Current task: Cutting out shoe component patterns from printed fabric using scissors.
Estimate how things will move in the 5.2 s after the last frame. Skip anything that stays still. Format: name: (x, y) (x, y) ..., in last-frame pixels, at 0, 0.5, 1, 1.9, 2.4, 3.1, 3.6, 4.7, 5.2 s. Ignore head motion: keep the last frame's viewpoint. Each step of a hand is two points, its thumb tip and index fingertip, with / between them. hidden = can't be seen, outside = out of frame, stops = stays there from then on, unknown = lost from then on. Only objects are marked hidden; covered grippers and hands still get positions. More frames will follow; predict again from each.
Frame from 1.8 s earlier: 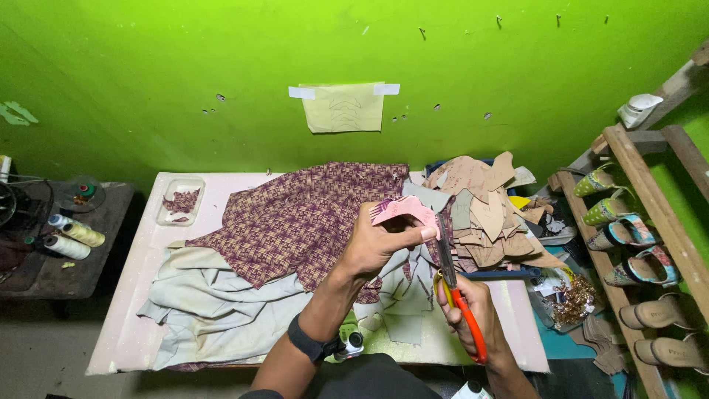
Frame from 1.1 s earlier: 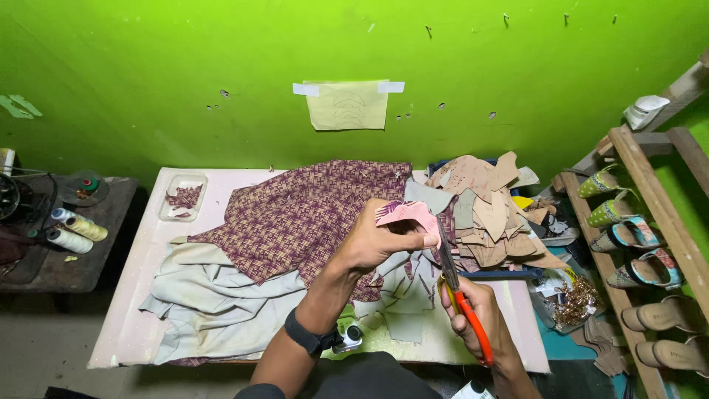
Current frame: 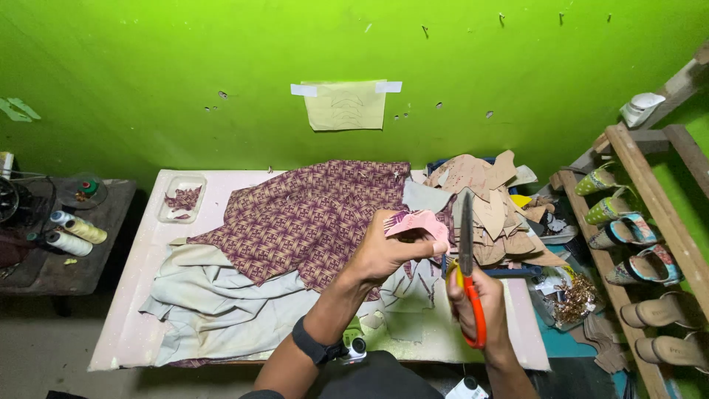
scissors with orange and yellow handles: (466, 272) (490, 256) (501, 259) (451, 286) (449, 286) (454, 287) (458, 286) (480, 268) (483, 266)
pink pattern template with printed fabric piece: (420, 224) (425, 256) (440, 243) (422, 236) (420, 238) (430, 248) (439, 246) (438, 252) (433, 266)
left hand: (441, 247)/(442, 239) (434, 283)/(430, 273) (438, 243)/(439, 236) (425, 238)/(422, 226) (422, 241)/(403, 209) (432, 251)/(408, 209) (437, 251)/(422, 220) (438, 257)/(431, 240) (431, 279)/(427, 268)
right hand: (449, 288)/(453, 292) (446, 268)/(464, 266) (452, 258)/(468, 259) (451, 315)/(443, 302) (453, 317)/(449, 309) (451, 323)/(446, 296) (455, 319)/(442, 295) (458, 288)/(461, 282) (440, 275)/(457, 271)

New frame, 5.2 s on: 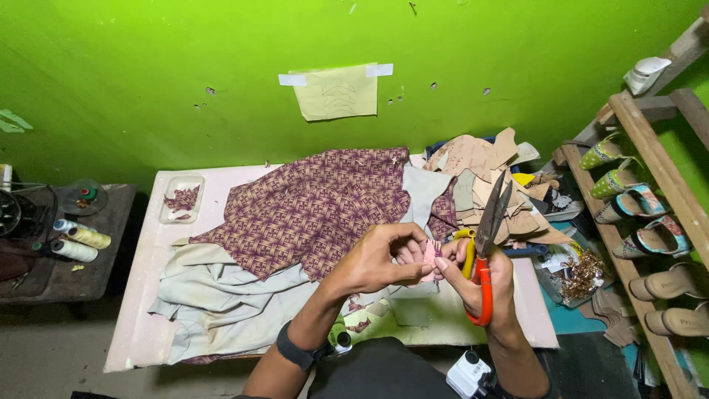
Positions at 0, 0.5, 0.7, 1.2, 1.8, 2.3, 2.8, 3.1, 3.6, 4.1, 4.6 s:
scissors with orange and yellow handles: (482, 253) (486, 248) (486, 246) (459, 269) (444, 272) (446, 274) (449, 276) stops
pink pattern template with printed fabric piece: (431, 256) (432, 254) (432, 251) (422, 232) (422, 233) (417, 236) (417, 237) (419, 236) (420, 236) (433, 239) (437, 239)
left hand: (429, 269)/(425, 258) (430, 252)/(428, 250) (429, 251)/(425, 244) (421, 234)/(420, 227) (419, 231)/(418, 224) (414, 230)/(414, 225) (417, 234)/(417, 225) (416, 232)/(413, 225) (415, 233)/(415, 228) (426, 241)/(424, 237) (432, 241)/(430, 234)
right hand: (439, 264)/(456, 260) (442, 258)/(460, 257) (444, 257)/(462, 256) (446, 287)/(445, 274) (447, 297)/(431, 286) (447, 299)/(447, 295) (442, 306)/(449, 288) (442, 304)/(447, 288) (448, 304)/(448, 295) (456, 306)/(441, 287) (454, 301)/(438, 283)

